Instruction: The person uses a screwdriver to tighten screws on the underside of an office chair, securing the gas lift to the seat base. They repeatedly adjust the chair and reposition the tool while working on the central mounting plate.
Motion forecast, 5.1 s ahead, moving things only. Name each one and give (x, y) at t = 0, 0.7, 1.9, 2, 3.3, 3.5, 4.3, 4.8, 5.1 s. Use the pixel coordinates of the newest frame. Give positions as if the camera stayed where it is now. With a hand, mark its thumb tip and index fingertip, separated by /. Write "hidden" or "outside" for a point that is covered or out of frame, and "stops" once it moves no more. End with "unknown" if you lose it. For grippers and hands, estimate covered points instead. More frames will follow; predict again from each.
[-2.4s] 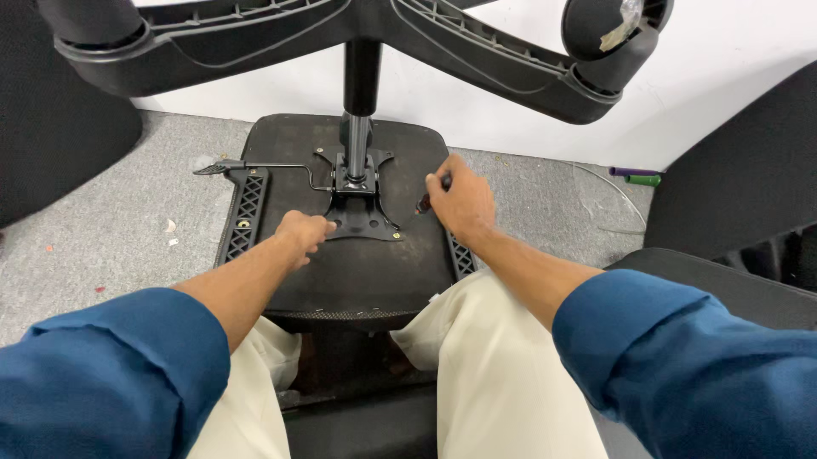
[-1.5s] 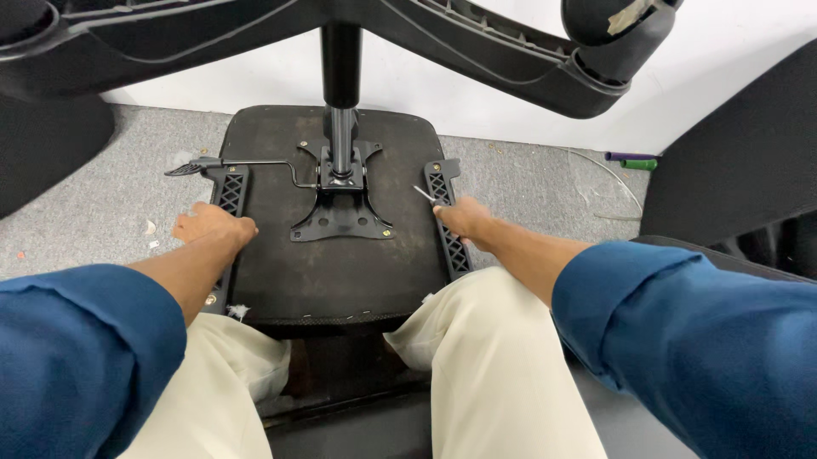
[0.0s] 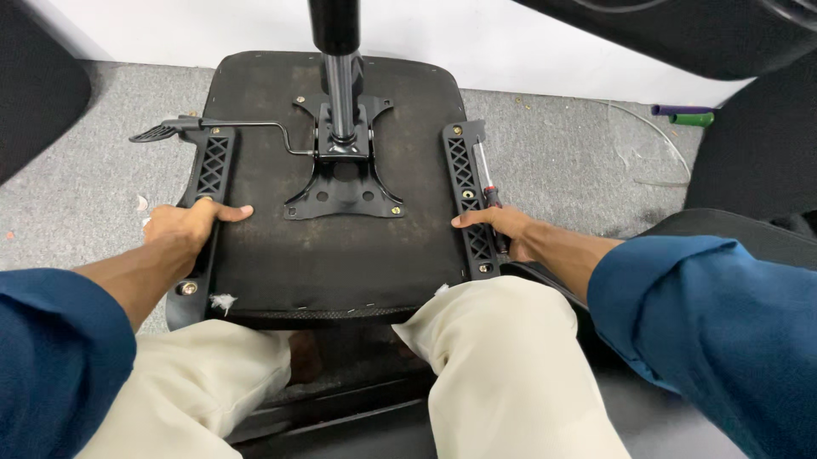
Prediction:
black office chair with lattice armrest brackets: (343, 142) (354, 126) (371, 125) (370, 124) (379, 140) (379, 142) (382, 122) stops
red and black screwdriver: (490, 194) (493, 167) (509, 174) (507, 173) (403, 204) (417, 198) (463, 176) (474, 170) (467, 168)
left hand: (243, 217)/(196, 233) (262, 192)/(231, 206) (272, 186)/(251, 198) (271, 184)/(250, 197) (398, 98)/(391, 84) (398, 86)/(388, 91) (406, 91)/(390, 71) (399, 106)/(395, 68) (386, 121)/(392, 71)
right hand: (459, 226)/(466, 221) (461, 199)/(469, 191) (486, 185)/(501, 194) (491, 175)/(509, 179) (399, 220)/(423, 216) (413, 212)/(433, 210) (453, 195)/(467, 183) (496, 146)/(525, 136) (483, 133)/(507, 112)

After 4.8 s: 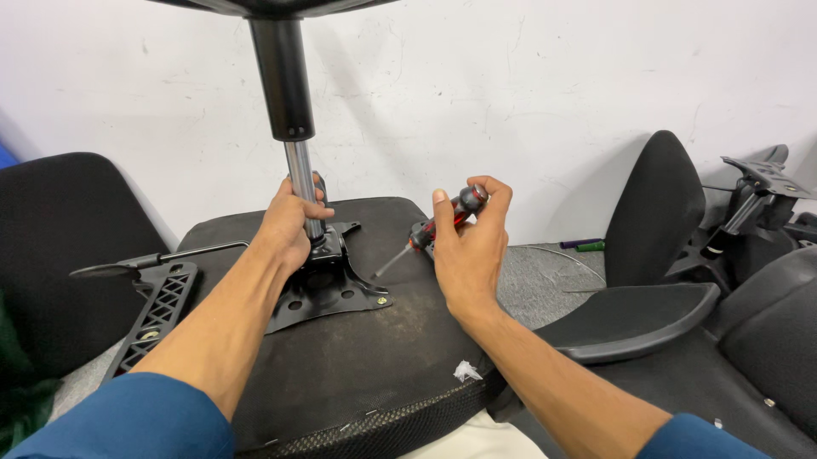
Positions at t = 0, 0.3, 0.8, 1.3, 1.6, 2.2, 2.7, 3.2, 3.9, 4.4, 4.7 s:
red and black screwdriver: (423, 237) (414, 234) (392, 228) (378, 230) (381, 230) (377, 235) (372, 233) stops
left hand: (329, 212)/(321, 179) (318, 232)/(319, 185) stops
right hand: (437, 197)/(467, 185) (419, 184)/(437, 163) (387, 176)/(402, 155) (363, 181)/(374, 160) (373, 157)/(373, 160) (374, 151)/(370, 178) (363, 145)/(363, 176) (362, 145)/(358, 175) (359, 147)/(360, 186) (366, 141)/(348, 182) (363, 143)/(364, 176)

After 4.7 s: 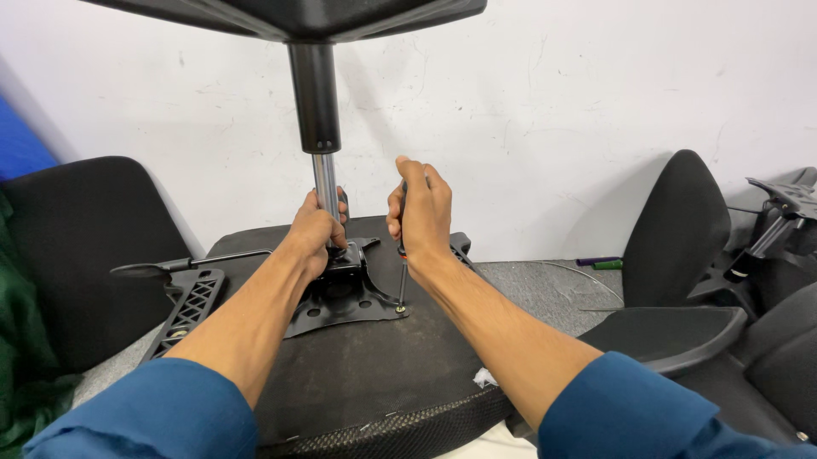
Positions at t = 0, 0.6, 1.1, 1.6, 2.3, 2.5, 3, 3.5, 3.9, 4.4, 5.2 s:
left hand: (344, 237)/(343, 194) (345, 237)/(344, 195) (348, 238)/(345, 196) (346, 238)/(345, 196) (350, 234)/(345, 196) (352, 232)/(346, 197) (351, 231)/(345, 197) (353, 231)/(347, 196) (362, 204)/(349, 190) (293, 138)/(343, 182) (303, 134)/(346, 156)
right hand: (401, 157)/(400, 189) (401, 155)/(402, 178) (405, 154)/(398, 182) (398, 152)/(410, 185) (416, 154)/(410, 163) (398, 174)/(411, 181) (430, 169)/(416, 162) (394, 183)/(409, 151) (378, 177)/(399, 163) (404, 174)/(402, 164) (403, 170)/(401, 174)

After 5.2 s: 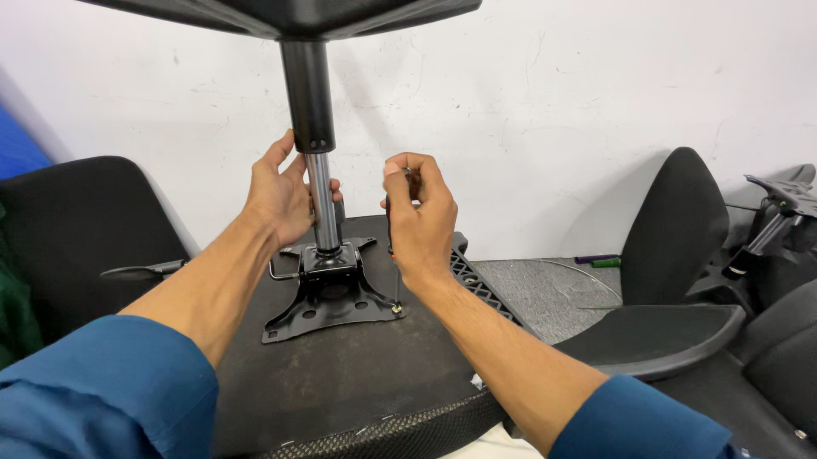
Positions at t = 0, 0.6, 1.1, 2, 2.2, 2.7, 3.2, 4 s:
red and black screwdriver: (392, 238) (385, 237) (389, 237) (394, 240) (391, 237) (395, 240) (390, 243) (405, 209)
left hand: (284, 132)/(330, 154) (281, 115)/(315, 145) stops
right hand: (386, 168)/(385, 172) (386, 168)/(381, 165) (378, 174)/(387, 161) (381, 178)/(387, 169) (385, 183)/(390, 162) (382, 179)/(396, 170) (372, 179)/(377, 173) (397, 179)/(395, 168)

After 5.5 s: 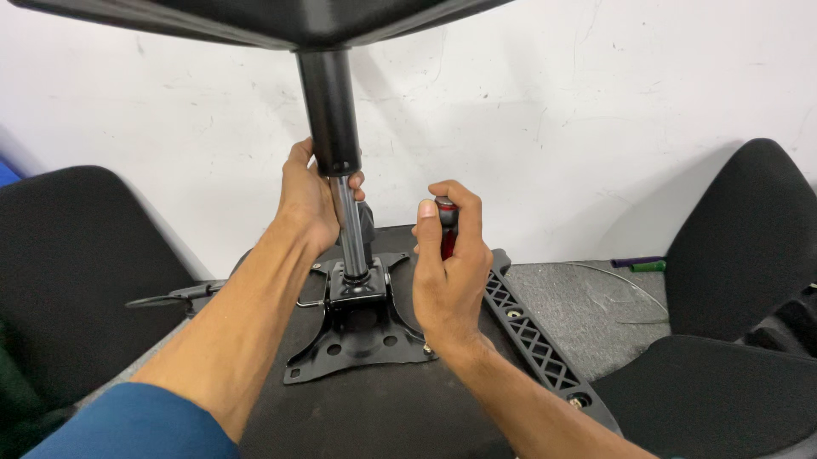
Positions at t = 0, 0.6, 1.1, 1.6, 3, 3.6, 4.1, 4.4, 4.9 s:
black office chair with lattice armrest brackets: (356, 279) (348, 267) (338, 264) (349, 269) (341, 278) (352, 277) (347, 278) stops
red and black screwdriver: (447, 245) (423, 226) (431, 218) (443, 227) (401, 246) (423, 244) (432, 243) (424, 279) (418, 275)
brass screw: (428, 348) (415, 333) (406, 321) (413, 332) (410, 346) (419, 350) (416, 353) stops
left hand: (309, 141)/(348, 159) (305, 123)/(338, 143) (299, 141)/(336, 153) (305, 139)/(334, 147) (308, 141)/(334, 153) (311, 136)/(346, 152) (299, 129)/(355, 166) (305, 135)/(351, 180) (304, 135)/(349, 178)
right hand: (426, 208)/(431, 190) (401, 190)/(406, 171) (417, 187)/(419, 177) (430, 197)/(430, 186) (372, 213)/(376, 193) (400, 210)/(405, 192) (412, 210)/(417, 192) (434, 207)/(428, 189) (417, 208)/(424, 190)

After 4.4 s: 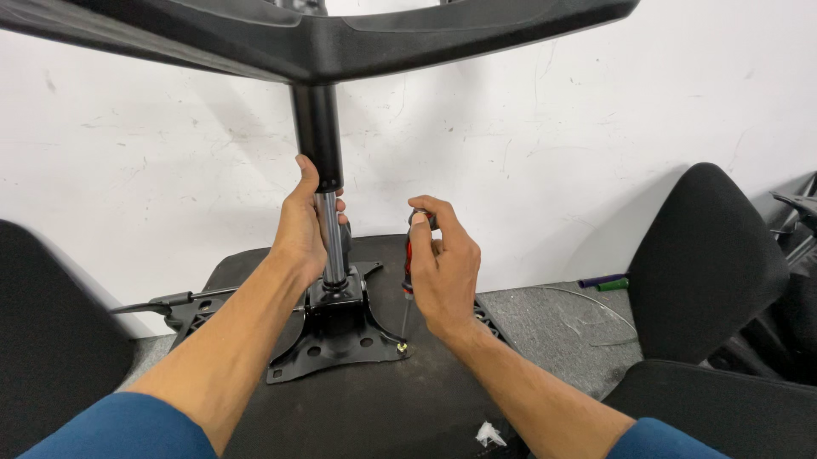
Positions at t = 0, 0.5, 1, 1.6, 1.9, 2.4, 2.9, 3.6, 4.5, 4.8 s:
right hand: (415, 215)/(409, 201) (400, 216)/(406, 201) (405, 211)/(397, 204) (392, 208)/(397, 205) (416, 208)/(403, 202) (402, 211)/(399, 196) (402, 219)/(394, 205) (400, 208)/(410, 211) (410, 209)/(402, 210) (398, 210)/(403, 195)

